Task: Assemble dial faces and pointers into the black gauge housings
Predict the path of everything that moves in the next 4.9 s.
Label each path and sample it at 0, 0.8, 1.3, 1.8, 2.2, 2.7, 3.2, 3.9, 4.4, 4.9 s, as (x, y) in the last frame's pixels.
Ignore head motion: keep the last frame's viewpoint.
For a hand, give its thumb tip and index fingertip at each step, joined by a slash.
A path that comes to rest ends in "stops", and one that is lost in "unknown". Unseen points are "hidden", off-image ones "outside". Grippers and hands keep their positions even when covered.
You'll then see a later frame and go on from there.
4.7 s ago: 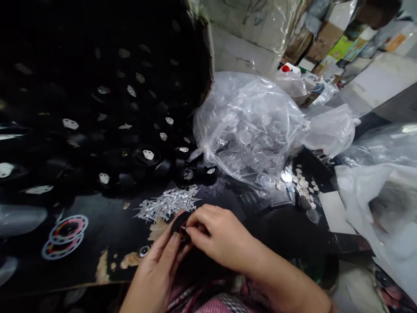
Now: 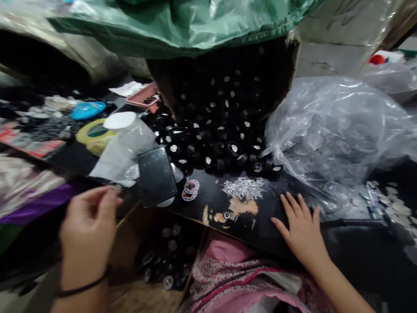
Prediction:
black smartphone: (156, 175) (147, 178) (127, 166) stops
cylindrical stack of dial faces: (166, 201) (166, 201) (166, 201) (164, 197) (181, 208) (209, 228) (223, 256) (228, 266) (225, 261) (228, 270)
clear plastic wrapper: hidden hidden (142, 199) (140, 200) (142, 218) (186, 263) outside outside outside outside
right hand: (273, 216)/(280, 196) (154, 190)/(163, 195) (161, 178)/(156, 175) (142, 211)/(137, 190) (155, 231)/(150, 204) (199, 281)/(192, 254) outside outside outside outside

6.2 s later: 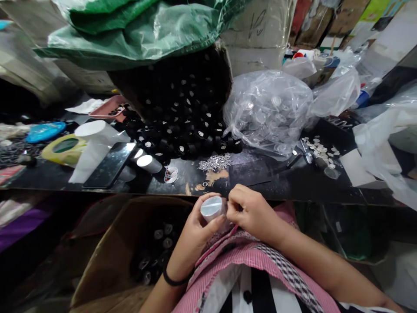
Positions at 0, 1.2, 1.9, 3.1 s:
cylindrical stack of dial faces: (214, 212) (214, 217) (209, 215) (230, 234)
clear plastic wrapper: (220, 211) (218, 212) (219, 206) (238, 191)
left hand: (224, 215)/(217, 197) (219, 212)/(215, 204) (219, 210)/(210, 200) (229, 232)/(240, 212)
right hand: (231, 204)/(237, 212) (222, 214)/(224, 206) (226, 208)/(225, 210) (250, 157)/(254, 160)

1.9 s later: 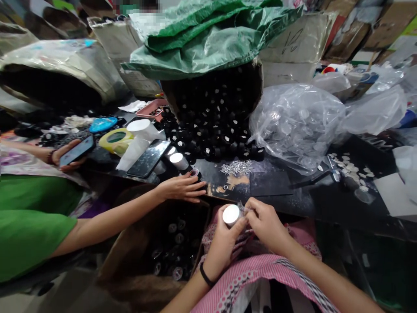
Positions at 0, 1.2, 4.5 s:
cylindrical stack of dial faces: (232, 217) (256, 240) (228, 207)
clear plastic wrapper: (242, 210) (270, 198) (275, 207)
left hand: (243, 215)/(233, 203) (257, 238)/(264, 220) (230, 205)/(228, 189)
right hand: (248, 213)/(248, 216) (289, 168)/(294, 171) (342, 200)/(343, 192)

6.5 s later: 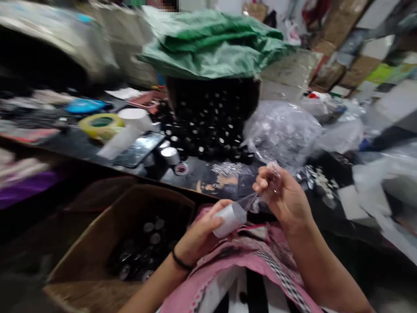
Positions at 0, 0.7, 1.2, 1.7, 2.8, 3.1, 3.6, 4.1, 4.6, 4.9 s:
cylindrical stack of dial faces: (229, 219) (230, 219) (232, 232) (237, 227) (243, 243) (238, 239) (238, 231) (248, 238) (252, 263) (244, 242)
clear plastic wrapper: (261, 191) (250, 219) (259, 204) (271, 210) (265, 242) (259, 238) (258, 237) (276, 219) (278, 236) (283, 209)
left hand: (227, 221)/(236, 207) (225, 201)/(235, 202) (231, 228)/(242, 209) (235, 214)/(245, 214) (246, 229)/(252, 227) (240, 219)/(247, 219) (239, 219)/(244, 212) (240, 225)/(249, 224) (255, 236)/(266, 237) (245, 220)/(258, 227)
right hand: (271, 166)/(272, 177) (240, 220)/(251, 225) (264, 191)/(272, 201) (283, 199)/(287, 210) (263, 255)/(260, 230) (251, 237)/(264, 245) (254, 230)/(265, 240) (291, 197)/(298, 213) (298, 204)/(303, 223) (296, 176)/(296, 182)

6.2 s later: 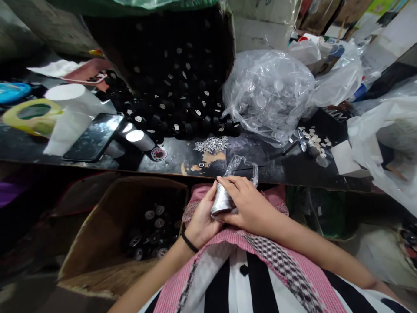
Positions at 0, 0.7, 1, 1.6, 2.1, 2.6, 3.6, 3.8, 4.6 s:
cylindrical stack of dial faces: (223, 199) (243, 206) (246, 212) (255, 212) (250, 135) (244, 132) (245, 142) (241, 136) (241, 136)
clear plastic wrapper: (241, 169) (244, 173) (234, 178) (231, 180) (233, 189) (236, 198) (236, 198) (236, 198) (219, 168)
left hand: (221, 180)/(232, 176) (231, 190)/(239, 186) (221, 193)/(225, 189) (218, 199)/(218, 199) unknown
right hand: (218, 215)/(216, 178) (236, 214)/(231, 188) (238, 220)/(229, 195) (259, 207)/(243, 197) (243, 139)/(245, 126) (240, 143)/(240, 122) (242, 145)/(249, 124) (240, 141)/(242, 123) (223, 183)/(216, 174)

